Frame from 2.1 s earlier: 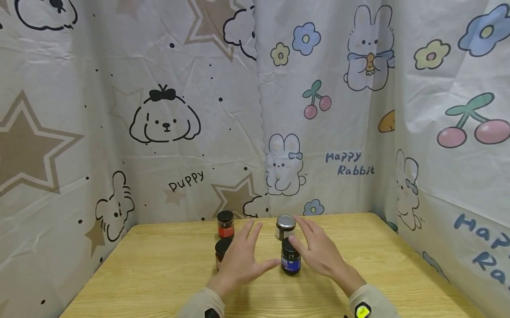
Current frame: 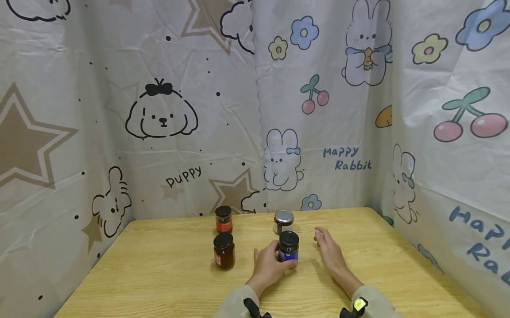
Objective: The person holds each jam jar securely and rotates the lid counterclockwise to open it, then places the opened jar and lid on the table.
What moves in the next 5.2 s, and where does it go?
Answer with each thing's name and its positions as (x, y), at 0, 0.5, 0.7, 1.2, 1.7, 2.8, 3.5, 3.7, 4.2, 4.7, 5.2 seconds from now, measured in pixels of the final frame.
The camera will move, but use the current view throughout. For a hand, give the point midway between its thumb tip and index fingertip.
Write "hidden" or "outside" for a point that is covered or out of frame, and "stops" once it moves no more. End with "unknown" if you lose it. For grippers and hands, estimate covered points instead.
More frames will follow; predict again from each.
glass jam jar with blue label: (289, 254) (289, 254) (290, 254) (290, 253) (288, 254) (291, 252) (289, 248) (289, 248) (283, 248) (267, 251) (262, 254)
black jar lid with white inside: (289, 238) (289, 238) (289, 238) (289, 239) (288, 238) (291, 236) (287, 233) (287, 233) (282, 232) (268, 234) (265, 239)
left hand: (290, 249) (291, 249) (291, 249) (290, 249) (290, 249) (292, 248) (290, 243) (290, 242) (285, 243) (271, 246) (266, 249)
right hand: (313, 227) (312, 229) (312, 229) (311, 229) (308, 231) (309, 230) (306, 226) (304, 224) (302, 222) (292, 223) (281, 225)

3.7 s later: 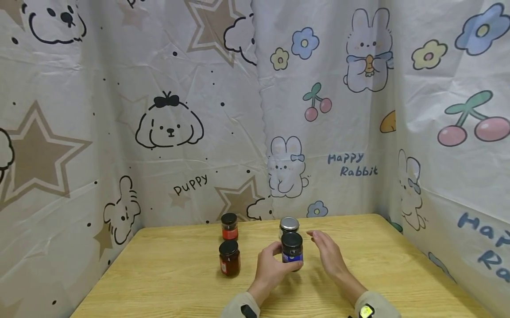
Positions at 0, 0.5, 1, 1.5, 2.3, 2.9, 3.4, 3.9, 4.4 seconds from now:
glass jam jar with blue label: (292, 254) (286, 253) (271, 256) (266, 259) (264, 260) (263, 260) stops
black jar lid with white inside: (292, 238) (286, 238) (272, 240) (269, 244) (277, 245) stops
left hand: (295, 248) (290, 249) (275, 252) (270, 255) (272, 256) (271, 256) (267, 252) stops
right hand: (309, 230) (306, 228) (296, 229) (284, 231) (271, 238) stops

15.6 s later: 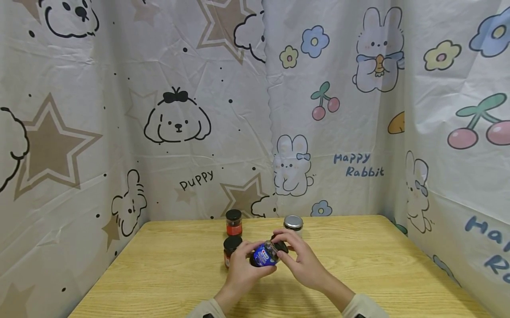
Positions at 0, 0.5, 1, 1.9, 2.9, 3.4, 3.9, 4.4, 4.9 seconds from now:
glass jam jar with blue label: (265, 254) (264, 253) (264, 254) (265, 254) (265, 254) (266, 253) (271, 251) (277, 251) (280, 249)
black jar lid with white inside: (280, 245) (278, 243) (279, 245) (279, 245) (279, 246) (281, 243) (286, 237) (291, 233) (297, 233)
right hand: (273, 244) (274, 239) (273, 243) (272, 241) (272, 241) (274, 240) (281, 234) (290, 230) (296, 229)

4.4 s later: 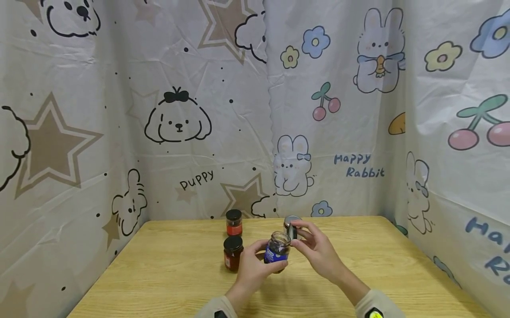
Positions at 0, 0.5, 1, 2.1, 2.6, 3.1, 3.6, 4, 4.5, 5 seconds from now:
glass jam jar with blue label: (277, 251) (280, 249) (281, 249) (295, 251) (298, 254) (302, 257) (301, 260) stops
black jar lid with white inside: (292, 233) (297, 233) (301, 235) (314, 247) (327, 248) (333, 255) (332, 260) (331, 266) (331, 268) (330, 271)
left hand: (279, 247) (282, 244) (283, 245) (296, 247) (300, 250) (303, 254) stops
right hand: (290, 231) (296, 229) (301, 232) (311, 240) (321, 240) (325, 246) (324, 252) (322, 257) (322, 260) (322, 263)

